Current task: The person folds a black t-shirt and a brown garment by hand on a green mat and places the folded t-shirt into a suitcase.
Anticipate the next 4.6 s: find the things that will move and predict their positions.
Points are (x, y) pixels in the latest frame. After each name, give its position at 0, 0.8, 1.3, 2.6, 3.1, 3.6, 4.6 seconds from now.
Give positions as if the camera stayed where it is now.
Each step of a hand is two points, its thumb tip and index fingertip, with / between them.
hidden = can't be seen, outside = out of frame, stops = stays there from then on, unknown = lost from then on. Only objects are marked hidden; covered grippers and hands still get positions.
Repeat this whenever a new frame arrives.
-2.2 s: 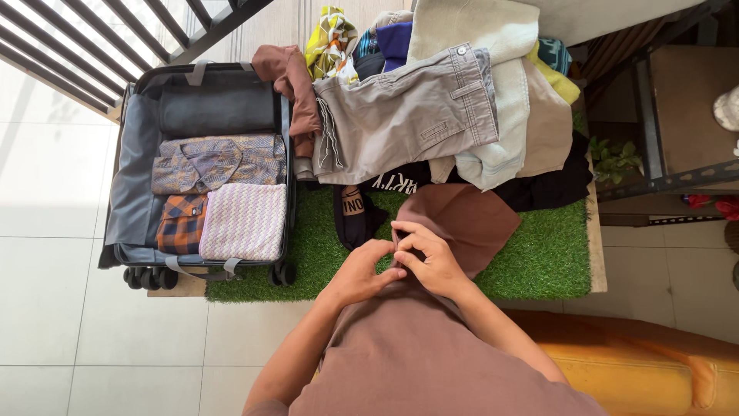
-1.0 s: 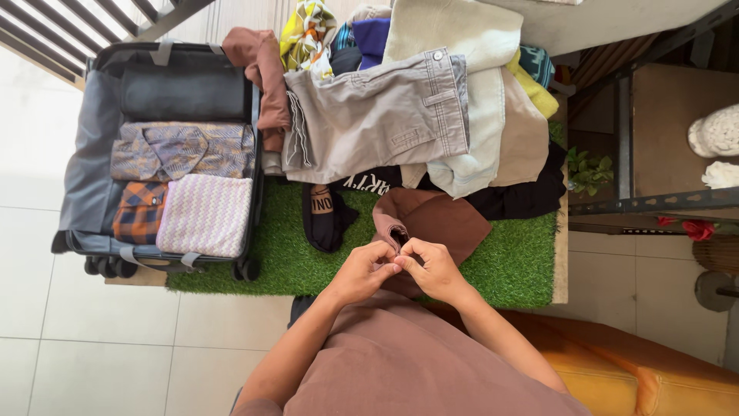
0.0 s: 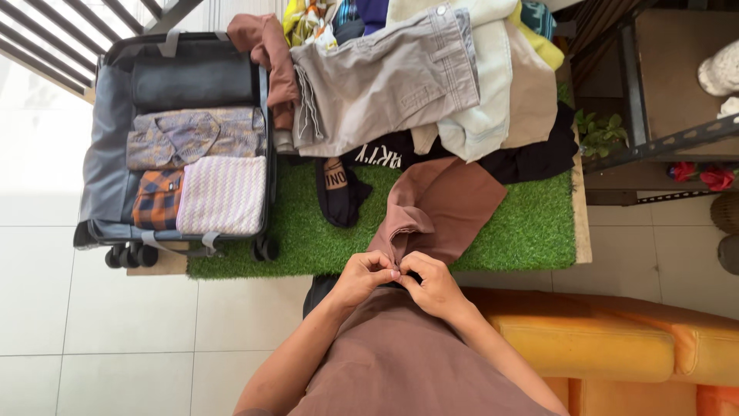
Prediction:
brown garment: (433, 210) (429, 243) (428, 247) (414, 244) (401, 241) (369, 231) (366, 244)
left hand: (397, 275)/(394, 273) (377, 293)/(374, 294) (376, 289)/(374, 291) (379, 285)/(377, 291) (377, 285)/(378, 269) (334, 258)/(336, 255) (381, 292)/(376, 281)
right hand: (399, 276)/(405, 271) (378, 317)/(388, 299) (382, 302)/(389, 299) (382, 310)/(384, 255) (413, 273)/(413, 250) (449, 255)/(443, 244) (387, 281)/(383, 288)

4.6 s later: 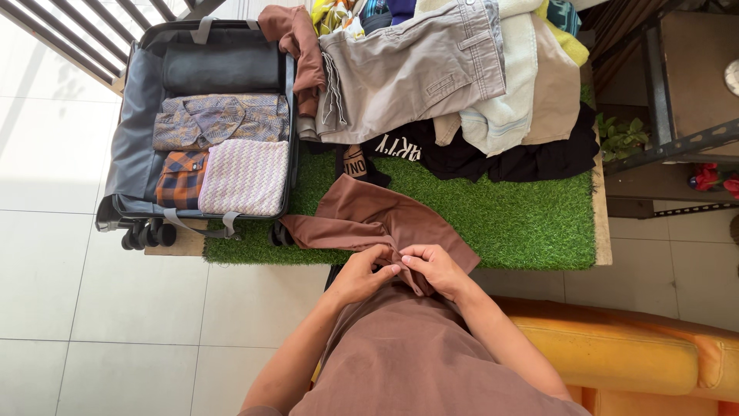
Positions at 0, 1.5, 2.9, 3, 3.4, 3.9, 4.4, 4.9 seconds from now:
brown garment: (383, 222) (411, 187) (410, 209) (410, 210) (399, 209) (392, 218) (377, 222) (368, 226)
left hand: (398, 269)/(393, 259) (236, 203)/(230, 196) (159, 223)/(161, 224) (155, 225)/(163, 224) (129, 245)/(147, 241) (137, 236)/(152, 238) (92, 276)/(115, 272) (55, 236)/(79, 235)
right hand: (403, 259)/(399, 267) (590, 169)/(593, 173) (690, 207)/(696, 211) (687, 202)/(686, 208) (675, 194)/(667, 191) (613, 202)/(615, 197) (667, 195)/(655, 201) (714, 195)/(696, 196)

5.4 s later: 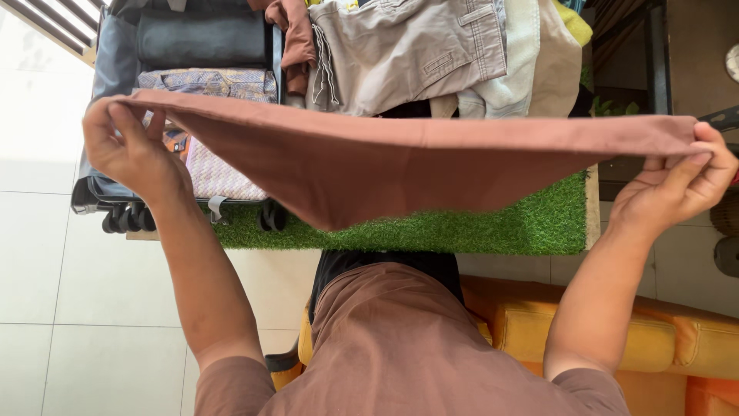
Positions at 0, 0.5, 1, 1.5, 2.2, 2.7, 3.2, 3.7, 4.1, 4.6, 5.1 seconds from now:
brown garment: (398, 159) (395, 156) (400, 202) (415, 175) (405, 204) (405, 207) (405, 208) (402, 208) (398, 206) (396, 210) (400, 218)
left hand: (120, 103)/(130, 105) (245, 174)/(247, 177) (280, 209)/(280, 211) (233, 144)/(242, 141) (392, 225)/(393, 219) (396, 240)/(396, 234) (395, 243)/(397, 236) (395, 246)/(392, 239) (387, 252)/(388, 247) (390, 263)/(390, 257) (374, 244)/(374, 238)
right hand: (698, 143)/(686, 142) (556, 181)/(554, 180) (558, 190)/(546, 198) (600, 172)/(576, 154) (407, 232)/(405, 229) (408, 234)/(405, 235) (409, 234)/(406, 234) (403, 240)/(400, 236) (408, 243)/(405, 234) (410, 240)/(403, 236) (399, 259)/(400, 254)

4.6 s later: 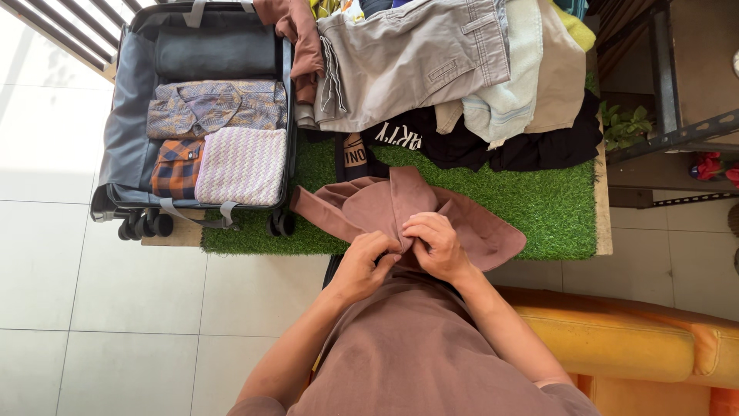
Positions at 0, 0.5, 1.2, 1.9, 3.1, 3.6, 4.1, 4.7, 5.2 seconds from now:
brown garment: (402, 206) (406, 213) (397, 213) (373, 221) (433, 217) (442, 223) (442, 223) (480, 224) (463, 226)
left hand: (396, 256)/(396, 251) (381, 239)/(381, 233) (381, 231)/(381, 228) (309, 217)/(301, 214) (294, 214)/(289, 210) (333, 237)/(334, 223) (327, 235)/(320, 232) (349, 244)/(344, 238) (338, 237)/(350, 229)
right hand: (416, 235)/(409, 231) (405, 253)/(406, 248) (405, 257)/(398, 247) (438, 246)/(436, 239) (583, 232)/(591, 232) (554, 219)/(581, 231) (585, 206)/(603, 207) (652, 220)/(684, 208) (602, 208)/(603, 216)

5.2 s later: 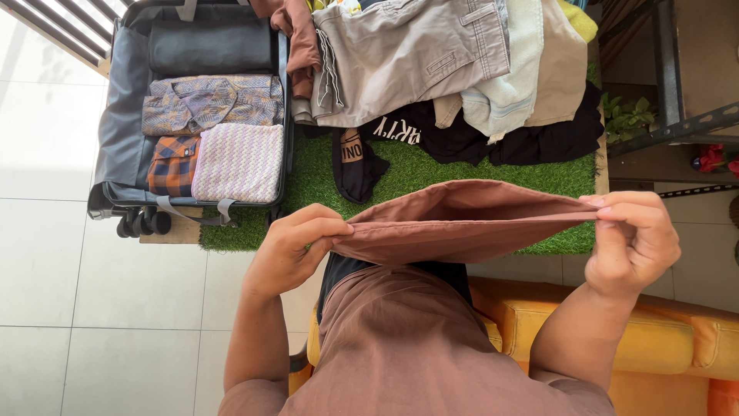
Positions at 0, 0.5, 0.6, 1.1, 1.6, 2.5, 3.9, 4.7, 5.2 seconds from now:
brown garment: (462, 225) (456, 226) (456, 224) (400, 223) (392, 213) (385, 221) (428, 223) (416, 157) (392, 226)
left hand: (334, 238)/(346, 230) (342, 239)/(335, 229) (341, 240)/(332, 230) (325, 238)/(311, 234) (383, 271)/(370, 264) (313, 232)/(296, 229) (281, 209)/(284, 203) (275, 174)/(277, 182) (314, 264)/(319, 258)
right hand: (605, 206)/(607, 214) (600, 201)/(598, 211) (602, 200)/(600, 208) (545, 205)/(560, 194) (398, 264)/(395, 249) (488, 172)/(491, 169) (587, 169)/(597, 167) (596, 171)/(596, 171) (505, 250)/(501, 243)

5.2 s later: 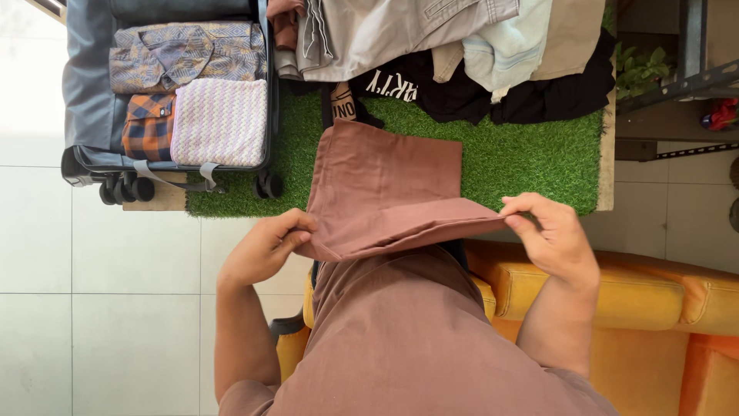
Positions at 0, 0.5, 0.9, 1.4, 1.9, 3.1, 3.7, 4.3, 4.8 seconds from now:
brown garment: (390, 194) (390, 181) (390, 178) (392, 179) (390, 182) (326, 199) (361, 210) (438, 91) (392, 155)
left hand: (307, 234)/(313, 229) (406, 264)/(409, 227) (419, 259)/(421, 233) (419, 251)/(420, 242) (413, 263)/(426, 256) (243, 277)/(242, 251) (178, 235)/(183, 214) (219, 52)/(228, 57) (273, 221)/(277, 222)
right hand: (509, 219)/(505, 212) (411, 239)/(412, 234) (413, 247)/(414, 240) (422, 255)/(434, 237) (422, 251)/(422, 231) (426, 227)/(421, 223) (536, 174)/(529, 172) (674, 72)/(647, 82) (520, 207)/(512, 204)

